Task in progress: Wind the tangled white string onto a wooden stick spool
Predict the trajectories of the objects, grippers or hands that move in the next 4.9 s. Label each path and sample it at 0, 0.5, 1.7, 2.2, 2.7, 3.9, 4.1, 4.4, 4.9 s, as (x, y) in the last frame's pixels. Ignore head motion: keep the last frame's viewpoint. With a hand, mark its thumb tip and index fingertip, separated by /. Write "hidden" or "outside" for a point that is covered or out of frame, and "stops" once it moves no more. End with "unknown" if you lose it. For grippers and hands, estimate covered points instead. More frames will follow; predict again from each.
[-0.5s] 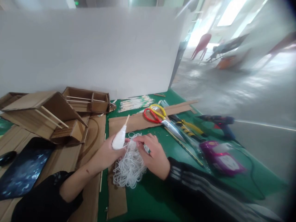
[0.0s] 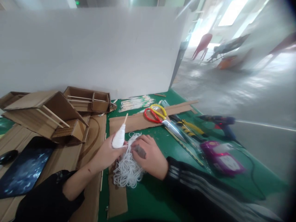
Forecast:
wooden stick spool wound with white string: (119, 138) (114, 135) (123, 143) (113, 136) (112, 138) (119, 141) (118, 140) (116, 139) (119, 140)
left hand: (129, 147)/(125, 142) (120, 138)/(117, 136) (132, 151)/(129, 145) (126, 143)/(121, 140) (127, 143)/(121, 140) (130, 149)/(126, 143) (127, 149)/(125, 141) (125, 147)/(122, 141) (130, 150)/(126, 142)
right hand: (134, 150)/(133, 149) (136, 157)/(133, 157) (138, 150)/(133, 149) (145, 151)/(137, 147) (132, 147)/(131, 147) (135, 146)/(133, 148) (138, 145)/(137, 147) (135, 147)/(135, 146) (137, 148)/(134, 149)

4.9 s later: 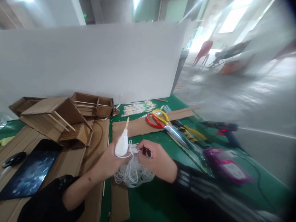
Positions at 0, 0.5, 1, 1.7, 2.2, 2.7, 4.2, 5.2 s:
left hand: (133, 155)/(128, 146) (129, 154)/(127, 148) (131, 155)/(128, 148) (129, 155)/(128, 149) (128, 153)/(126, 148) (129, 153)/(126, 149) (128, 152)/(126, 146) (125, 156)/(124, 148)
right hand: (140, 153)/(137, 154) (142, 148)/(140, 146) (137, 153)/(136, 154) (140, 152)/(145, 159) (139, 151)/(142, 155) (136, 155)/(136, 151) (141, 152)/(143, 153) (142, 146)/(144, 149)

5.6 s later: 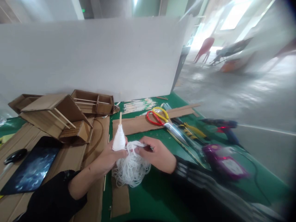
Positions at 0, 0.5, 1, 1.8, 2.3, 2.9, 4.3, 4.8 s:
tangled white string bundle: (132, 166) (134, 166) (132, 166) (131, 168) (131, 165) (133, 161) (129, 172) (133, 173)
left hand: (129, 153)/(126, 144) (133, 154)/(128, 146) (132, 148)/(127, 144) (130, 142)/(129, 139) (127, 143)/(130, 136) (124, 144)/(127, 132) (128, 142)/(125, 136) (129, 144)/(129, 138)
right hand: (136, 149)/(138, 149) (141, 142)/(145, 147) (142, 148)/(137, 144) (134, 154)/(127, 146) (139, 148)/(132, 136) (133, 150)/(134, 133) (132, 171)/(124, 149) (133, 155)/(128, 145)

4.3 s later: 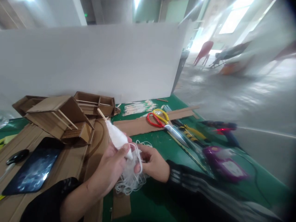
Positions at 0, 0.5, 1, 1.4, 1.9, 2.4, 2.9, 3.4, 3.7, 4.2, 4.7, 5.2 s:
wooden stick spool wound with white string: (117, 138) (121, 141) (112, 137) (125, 145) (136, 137) (145, 136) (128, 149) (135, 149) (133, 134) (129, 136) stops
tangled white string bundle: (131, 173) (134, 174) (135, 169) (134, 176) (131, 160) (132, 156) stops
left hand: (129, 143)/(127, 137) (131, 145)/(130, 139) (119, 136)/(119, 130) (137, 148)/(133, 140) (128, 140)/(121, 126) (125, 141)/(125, 130) (137, 154)/(137, 141) (132, 153)/(137, 143) (109, 126)/(132, 139) (125, 137)/(125, 147) (128, 139)/(128, 144) (131, 144)/(133, 133)
right hand: (134, 171)/(126, 150) (134, 156)/(130, 146) (138, 148)/(131, 145) (131, 160)/(129, 148) (143, 146)/(140, 138) (157, 144)/(147, 137) (150, 149)/(144, 147) (159, 137)/(149, 135) (163, 138)/(155, 134) (153, 145)/(152, 146) (153, 146)/(150, 139) (154, 144)/(151, 147)

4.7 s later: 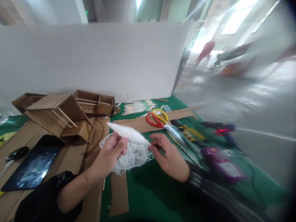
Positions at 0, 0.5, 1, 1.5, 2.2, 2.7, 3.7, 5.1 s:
wooden stick spool wound with white string: (129, 134) (130, 136) (128, 135) (127, 134) (127, 134) (127, 136) (126, 140) (123, 140)
left hand: (127, 138)/(127, 143) (130, 143)/(133, 132) (132, 144)/(134, 138) (129, 142)/(128, 145) (131, 140)/(128, 142) (133, 142)/(129, 137) (132, 143)/(126, 139) (123, 138)/(126, 141)
right hand: (152, 146)/(149, 138) (153, 144)/(150, 146) (154, 144)/(150, 154) (154, 144)/(153, 148) (155, 145)/(154, 147) (157, 142)/(155, 149) (137, 149)/(137, 149) (141, 143)/(141, 148)

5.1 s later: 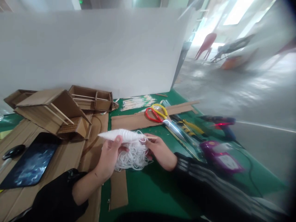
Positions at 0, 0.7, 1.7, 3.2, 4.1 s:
wooden stick spool wound with white string: (122, 136) (122, 146) (120, 142) (122, 143) (126, 144)
left hand: (121, 134)/(124, 137) (132, 147)/(130, 146) (131, 145)/(126, 140) (134, 144)/(128, 142) (138, 151)/(131, 141)
right hand: (140, 139)/(140, 143) (141, 143)/(143, 144) (140, 151)/(141, 145) (140, 149)/(137, 149) (142, 148)/(140, 150)

